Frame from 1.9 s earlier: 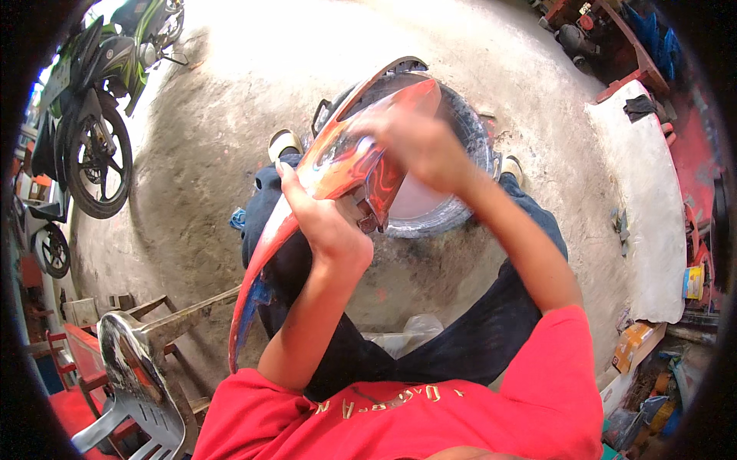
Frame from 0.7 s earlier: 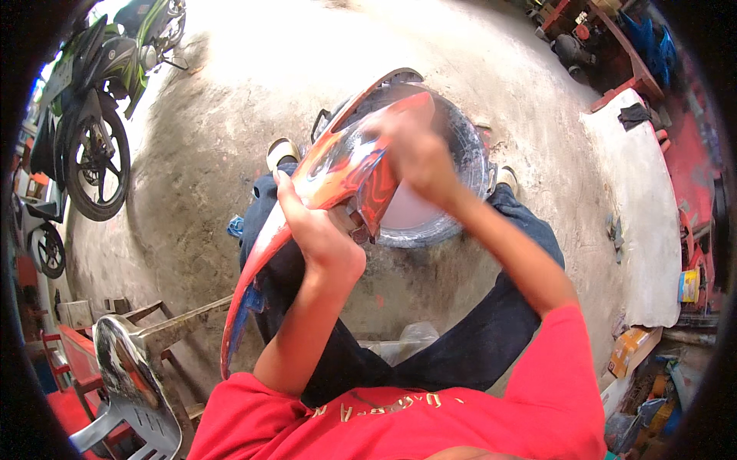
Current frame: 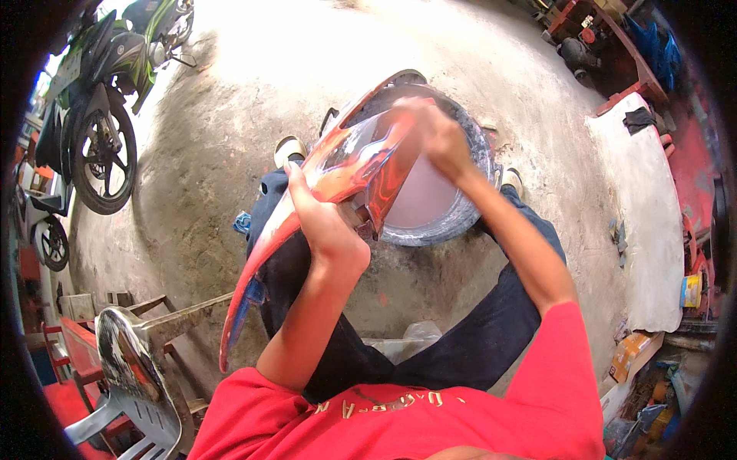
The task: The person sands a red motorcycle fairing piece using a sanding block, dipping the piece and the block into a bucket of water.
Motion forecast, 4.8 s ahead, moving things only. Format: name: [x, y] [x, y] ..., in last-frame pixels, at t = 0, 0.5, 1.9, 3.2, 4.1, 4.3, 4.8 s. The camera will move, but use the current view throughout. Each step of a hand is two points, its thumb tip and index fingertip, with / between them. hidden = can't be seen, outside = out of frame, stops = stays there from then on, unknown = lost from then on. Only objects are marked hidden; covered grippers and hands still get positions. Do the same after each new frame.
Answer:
left hand: [286, 163]/[332, 135] [301, 152]/[338, 134] [290, 158]/[349, 143] [290, 156]/[336, 137] [292, 156]/[345, 141] [286, 159]/[335, 138] [292, 154]/[345, 135]
right hand: [411, 118]/[400, 107] [458, 147]/[459, 154] [403, 139]/[388, 119] [375, 150]/[359, 137] [398, 141]/[386, 121] [390, 160]/[374, 137] [398, 137]/[383, 119]

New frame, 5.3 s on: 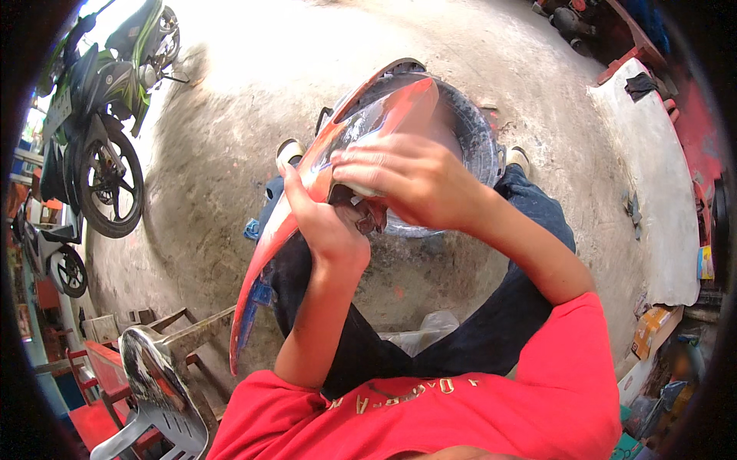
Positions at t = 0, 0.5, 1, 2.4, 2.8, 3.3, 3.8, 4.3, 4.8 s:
red motorcycle fairing: [318, 184] [331, 183] [330, 180] [332, 184] stops
grey sandpaper piece: [355, 187] [360, 139] [432, 65] [399, 99] [366, 132] stops
right hand: [380, 168]/[358, 151] [388, 149]/[363, 125] [432, 84]/[423, 66] [404, 124]/[388, 106] [386, 154]/[363, 135] [389, 149]/[369, 134] [390, 149]/[373, 131] [385, 152]/[366, 132] [376, 156]/[358, 140]

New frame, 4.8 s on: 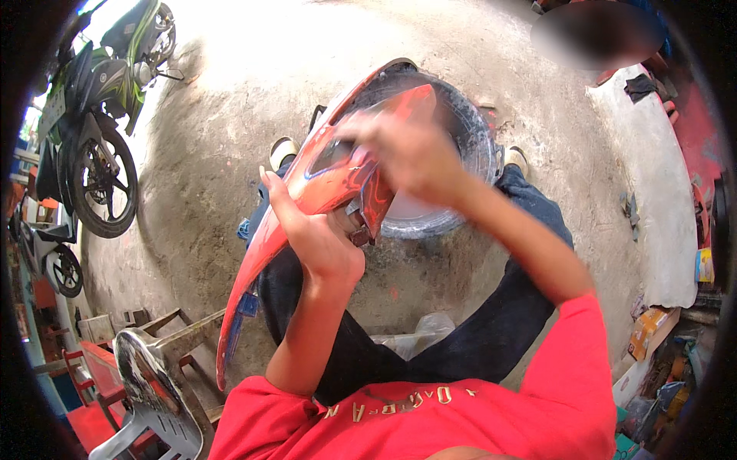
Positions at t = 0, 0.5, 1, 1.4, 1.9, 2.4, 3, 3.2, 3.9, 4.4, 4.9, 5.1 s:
red motorcycle fairing: [322, 191] [328, 187] [323, 189] [316, 190] [331, 183] [307, 195] [315, 189] [303, 192] [328, 177] [334, 173] [328, 188] [338, 187]
grey sandpaper piece: [354, 130] [353, 130] [325, 160] [320, 179] [392, 102] hidden hidden hidden [427, 73] [351, 139] [362, 130] [390, 102]
left hand: [265, 173]/[323, 141] [267, 168]/[335, 136] [273, 168]/[337, 136] [272, 168]/[335, 138] [269, 164]/[333, 133] [254, 175]/[316, 141] [262, 171]/[323, 145] [248, 175]/[308, 145] [268, 159]/[329, 131] [279, 150]/[338, 124] [283, 172]/[335, 142] [293, 165]/[338, 135]
right hand: [371, 156]/[351, 139] [376, 133]/[359, 124] [363, 161]/[345, 150] [364, 169]/[341, 153] [394, 123]/[382, 110] [368, 171]/[345, 153] [419, 172]/[425, 169] [400, 191]/[407, 187] [419, 85]/[418, 79] [390, 139]/[366, 120] [386, 145]/[367, 127] [404, 117]/[389, 106]

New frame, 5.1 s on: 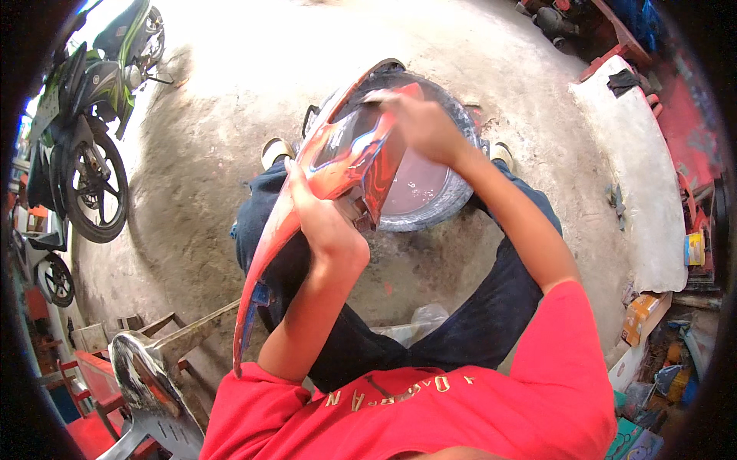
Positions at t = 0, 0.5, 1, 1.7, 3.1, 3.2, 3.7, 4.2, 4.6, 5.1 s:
red motorcycle fairing: [328, 181] [325, 182] [320, 178] [321, 177] [320, 180] [312, 189] [325, 182] [324, 177] [323, 178] [330, 176]
grey sandpaper piece: [372, 101] [347, 110] [358, 103] [373, 93] [317, 153] hidden hidden hidden hidden hidden
left hand: [286, 161]/[326, 133] [291, 165]/[311, 142] [279, 159]/[317, 135] [279, 157]/[311, 134] [273, 161]/[322, 132] [269, 163]/[319, 131] [270, 165]/[317, 136] [267, 164]/[314, 129] [268, 164]/[319, 131] [275, 172]/[316, 141]
right hand: [385, 115]/[371, 106] [368, 120]/[354, 110] [366, 127]/[348, 112] [375, 122]/[361, 109] [350, 159]/[326, 143] [344, 170]/[314, 154] [350, 173]/[320, 155] [378, 131]/[359, 116] [368, 140]/[350, 130] [361, 153]/[335, 133]

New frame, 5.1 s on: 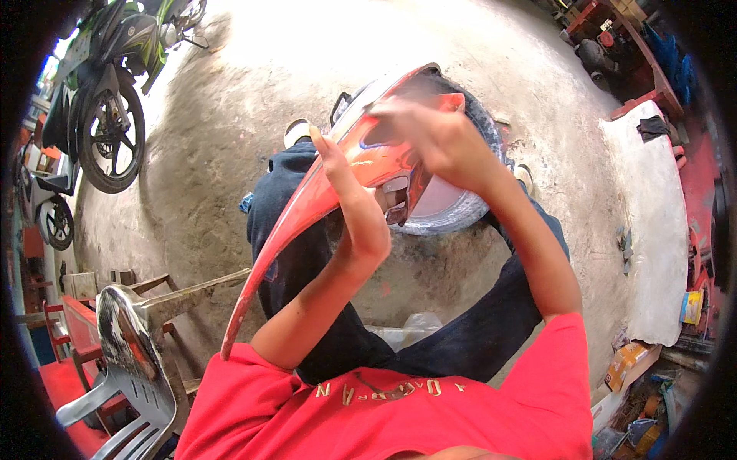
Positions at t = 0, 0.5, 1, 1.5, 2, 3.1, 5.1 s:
red motorcycle fairing: [362, 163] [328, 150] [356, 168] [336, 167] [355, 166] [334, 164] [370, 175]
grey sandpaper piece: hidden [360, 152] [432, 97] hidden hidden [411, 193] hidden
left hand: [307, 148]/[352, 126] [302, 138]/[356, 117] [306, 141]/[357, 120] [291, 143]/[355, 121] [304, 143]/[356, 126] [290, 135]/[355, 122] [425, 167]/[433, 163]
right hand: [398, 146]/[375, 121] [398, 174]/[369, 152] [431, 131]/[419, 114] [385, 171]/[363, 151] [398, 142]/[382, 120] [410, 181]/[414, 183] [431, 142]/[410, 121]

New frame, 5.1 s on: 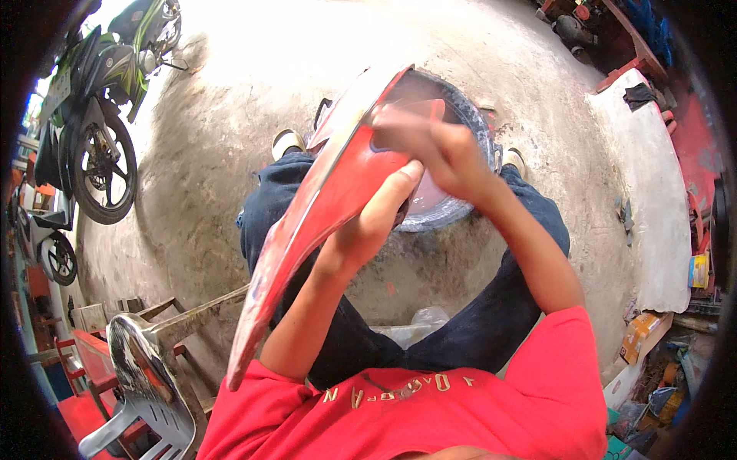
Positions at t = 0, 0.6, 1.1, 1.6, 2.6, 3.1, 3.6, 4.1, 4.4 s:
red motorcycle fairing: [350, 181] [370, 227] [368, 202] [327, 187] [352, 173] [320, 178] [332, 171] [298, 184] [297, 183]
grey sandpaper piece: hidden hidden hidden hidden [373, 107] [364, 122] [355, 139] [345, 157] [348, 165]
left hand: [403, 165]/[412, 160] [410, 206]/[404, 182] [408, 198]/[403, 174] [323, 155]/[370, 128] [307, 159]/[314, 138] [273, 160]/[323, 132] [288, 148]/[327, 122] [302, 149]/[341, 127] [302, 147]/[336, 125]
right hand: [407, 139]/[384, 121] [400, 191]/[364, 183] [391, 161]/[366, 137] [417, 137]/[399, 123] [381, 138]/[362, 120] [372, 164]/[345, 144] [413, 136]/[390, 111] [391, 174]/[358, 159] [395, 177]/[365, 163]

